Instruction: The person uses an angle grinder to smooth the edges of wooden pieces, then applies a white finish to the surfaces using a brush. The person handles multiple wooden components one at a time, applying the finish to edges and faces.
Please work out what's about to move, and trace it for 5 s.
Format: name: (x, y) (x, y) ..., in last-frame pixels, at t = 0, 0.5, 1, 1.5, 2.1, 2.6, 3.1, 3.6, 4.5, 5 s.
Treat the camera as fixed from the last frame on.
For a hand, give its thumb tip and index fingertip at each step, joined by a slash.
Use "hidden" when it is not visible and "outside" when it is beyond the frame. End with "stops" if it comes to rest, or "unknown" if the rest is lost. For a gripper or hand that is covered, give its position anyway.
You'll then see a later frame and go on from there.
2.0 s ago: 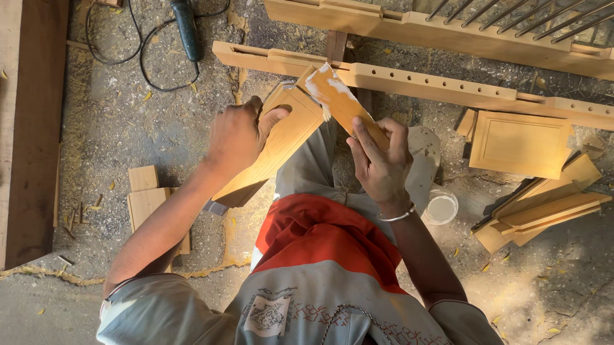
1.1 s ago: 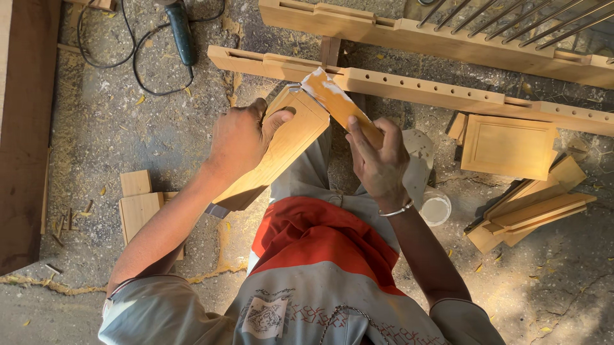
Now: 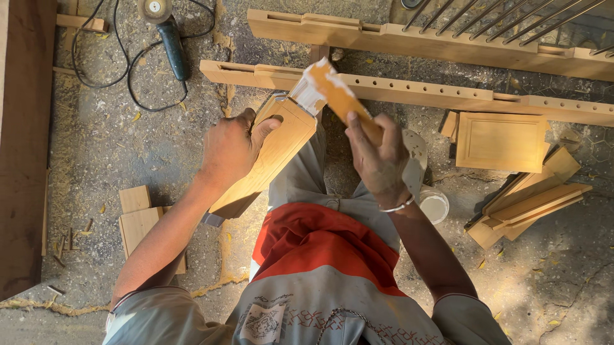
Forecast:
narrow wooden rail with tenons: (269, 155) (255, 126) (210, 112) (199, 123) (217, 135) (221, 137) (220, 160) (227, 158) (232, 79) (233, 75)
flat wooden glue spreader: (343, 101) (387, 87) (265, 170) (288, 201) (273, 200) (273, 238) (296, 190) (324, 174) (289, 151) (292, 148)
left hand: (276, 123)/(252, 127) (228, 111)/(233, 108) (176, 112)/(206, 100) (166, 126)/(194, 109) (184, 133)/(215, 123) (193, 134)/(223, 125) (251, 141)/(245, 140) (242, 116)/(237, 129) (150, 88)/(198, 84) (157, 92)/(199, 78)
right hand: (345, 132)/(348, 114) (373, 137)/(388, 108) (290, 213)/(289, 178) (324, 234)/(308, 212) (321, 221)/(307, 211) (316, 233)/(305, 229) (349, 198)/(328, 186) (365, 195)/(342, 179) (316, 175)/(286, 168) (314, 172)/(291, 153)

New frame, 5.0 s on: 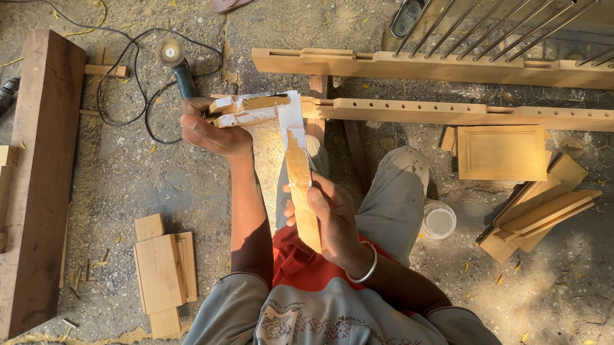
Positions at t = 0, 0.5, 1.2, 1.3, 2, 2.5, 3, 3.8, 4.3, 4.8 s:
narrow wooden rail with tenons: (249, 109) (207, 111) (202, 99) (203, 104) (269, 129) (177, 206) (204, 222) (140, 104) (199, 124) (206, 128)
flat wooden glue spreader: (299, 171) (359, 138) (346, 155) (357, 160) (418, 102) (380, 154) (347, 170) (371, 125) (321, 117) (327, 115)
left hand: (187, 123)/(221, 113) (266, 89)/(247, 102) (285, 99)/(257, 99) (282, 105)/(253, 111) (303, 161)/(285, 151) (73, 203)/(144, 227) (123, 263)/(156, 246) (81, 88)/(107, 87) (163, 122)/(176, 121) (168, 129)/(181, 128)
right hand: (319, 191)/(299, 175) (374, 179)/(371, 156) (377, 184)/(372, 161) (386, 183)/(382, 160) (425, 136)/(408, 114) (398, 193)/(400, 165) (367, 210)/(370, 179) (377, 169)/(376, 149) (323, 157)/(334, 133) (338, 150)/(347, 129)

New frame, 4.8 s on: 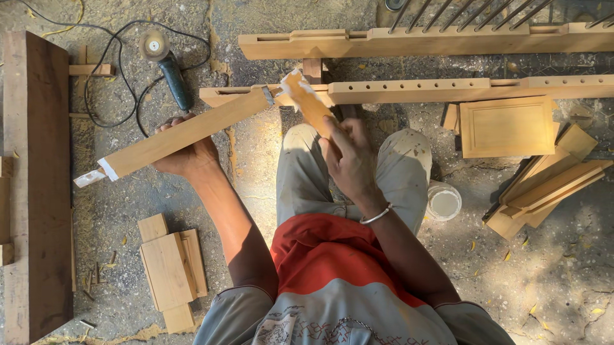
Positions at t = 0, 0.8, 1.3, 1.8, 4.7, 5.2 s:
narrow wooden rail with tenons: (187, 134) (249, 63) (352, 116) (363, 131) hidden (377, 39)
flat wooden glue spreader: (311, 107) (437, 151) (417, 112) (424, 102) (460, 172) (457, 173)
left hand: (146, 140)/(160, 138) (177, 69)/(189, 44) (324, 62)/(333, 75) (335, 154)/(345, 115) unknown
right hand: (325, 143)/(332, 120) (453, 165)/(434, 151) (374, 149)/(397, 140) (380, 139)/(397, 132) (439, 181)/(436, 179) (436, 181)/(435, 178)

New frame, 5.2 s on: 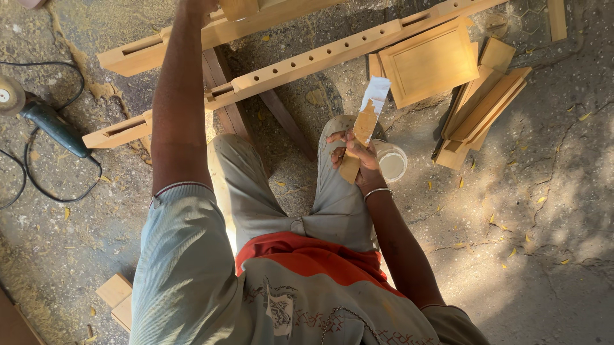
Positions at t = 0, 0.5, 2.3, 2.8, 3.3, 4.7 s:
narrow wooden rail with tenons: (238, 7) (237, 9) hidden hidden (250, 15) (250, 15)
flat wooden glue spreader: (366, 127) (365, 125) (273, 58) (279, 50) (309, 37) (235, 1)
right hand: (350, 141)/(349, 137) (349, 141)/(348, 137) (264, 50)/(270, 44) (268, 49)/(260, 39) (280, 40)/(288, 15) (234, 44)/(239, 31)

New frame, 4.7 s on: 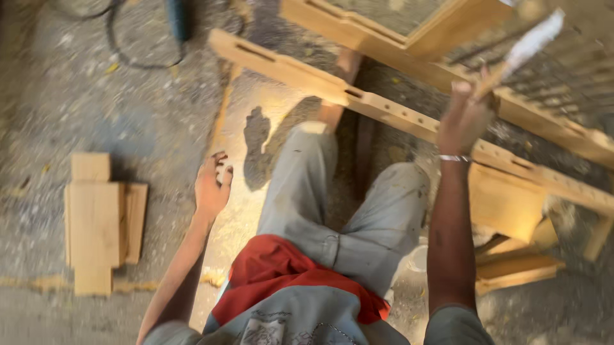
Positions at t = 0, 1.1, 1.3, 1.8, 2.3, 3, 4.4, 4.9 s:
flat wooden glue spreader: (513, 58) (500, 242) (512, 246) (490, 207) (479, 196) (441, 176) hidden (448, 264)
wide wooden board with tenons: (94, 224) (144, 226) (149, 207) (218, 149) (429, 186) (383, 117) (385, 137) (412, 128)
left hand: (228, 174)/(222, 160) (149, 221)/(94, 221) (161, 211)/(114, 213) (193, 147)/(180, 133) (331, 110)/(347, 75) (323, 82)/(335, 69) (324, 128)/(302, 85) (342, 119)/(317, 74)
right hand: (465, 88)/(475, 77) (509, 228)/(496, 228) (497, 235)/(486, 235) (437, 207)/(448, 212) (414, 196)/(444, 199) (393, 196)/(410, 195) (446, 239)/(449, 243) (457, 287)/(454, 279)

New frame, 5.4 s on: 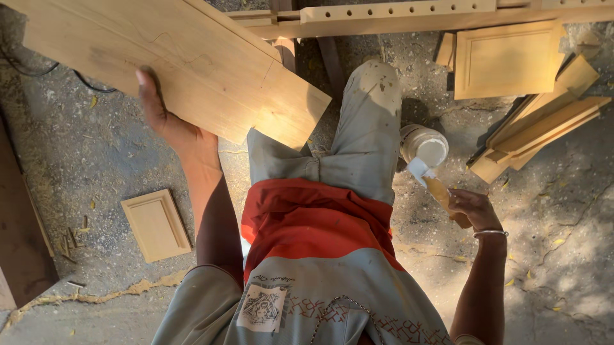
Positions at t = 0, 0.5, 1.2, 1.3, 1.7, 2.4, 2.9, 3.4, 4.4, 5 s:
flat wooden glue spreader: (436, 190) (404, 109) (305, 106) (307, 112) (322, 112) (386, 76) (282, 138) (263, 115) (252, 113) (267, 122)
wide wooden board with tenons: (168, 58) (181, 73) (196, 92) (197, 90) (191, 85) (191, 79) (40, 49) (80, 37) (113, 28) (33, 41)
left hand: (139, 77)/(151, 47) (97, 51)/(133, 14) (129, 72)/(156, 51) (127, 72)/(156, 50) (125, 70)/(154, 49) (116, 70)/(140, 46) (77, 92)/(74, 55) (74, 95)/(78, 65) (98, 81)/(99, 52) (90, 106)/(86, 56)
right hand: (451, 202)/(449, 187) (399, 152)/(388, 127) (315, 133)/(323, 118) (315, 133)/(322, 121) (327, 134)/(338, 122) (364, 131)/(372, 100) (309, 169)/(277, 158) (291, 141)/(268, 115) (288, 139)/(271, 118) (297, 162)/(270, 137)

